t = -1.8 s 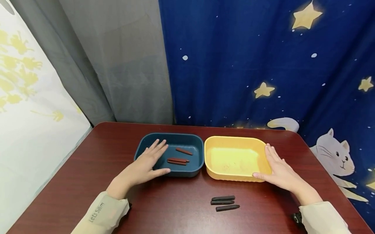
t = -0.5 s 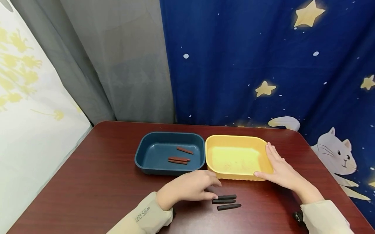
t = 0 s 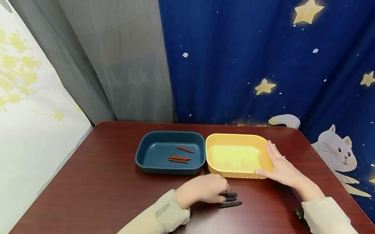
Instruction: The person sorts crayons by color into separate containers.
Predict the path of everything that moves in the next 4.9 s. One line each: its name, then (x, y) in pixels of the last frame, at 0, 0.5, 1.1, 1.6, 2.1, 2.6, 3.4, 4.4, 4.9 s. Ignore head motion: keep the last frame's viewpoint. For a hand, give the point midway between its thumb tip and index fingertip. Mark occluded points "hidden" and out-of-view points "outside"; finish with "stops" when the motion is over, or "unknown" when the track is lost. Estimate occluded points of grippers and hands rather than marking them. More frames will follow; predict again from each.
black crayon: (228, 195) (230, 197) (230, 198) (232, 196) (236, 187) (238, 175) (235, 164) (230, 166) (230, 166)
left hand: (220, 201) (221, 198) (223, 199) (226, 197) (230, 187) (233, 176) (230, 166) (228, 162) (228, 169)

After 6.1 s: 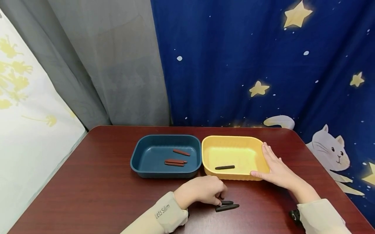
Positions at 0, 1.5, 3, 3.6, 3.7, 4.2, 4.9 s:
black crayon: (226, 203) (229, 199) (229, 175) (226, 166) (227, 164) (229, 161) (224, 167)
left hand: (217, 203) (218, 199) (218, 175) (217, 166) (218, 164) (220, 162) (223, 164)

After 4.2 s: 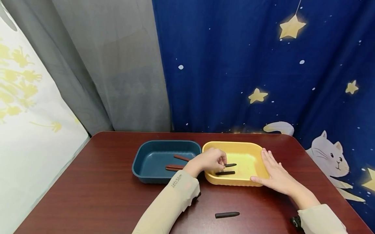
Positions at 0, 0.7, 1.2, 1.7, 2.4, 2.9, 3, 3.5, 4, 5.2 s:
black crayon: (227, 215) (227, 215) (227, 215) (227, 215) (227, 215) (231, 214) (231, 213) (231, 214) (233, 209) (233, 186)
left hand: (220, 167) (223, 168) (222, 179) (226, 196) (226, 215) (222, 218) (222, 217) (222, 215) (225, 212) (224, 187)

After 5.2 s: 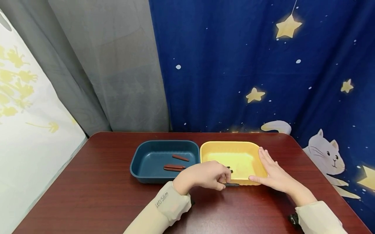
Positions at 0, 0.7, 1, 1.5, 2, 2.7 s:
black crayon: (230, 185) (230, 169) (228, 168) (225, 169) stops
left hand: (222, 186) (223, 172) (222, 171) (219, 168) (218, 168) (180, 171)

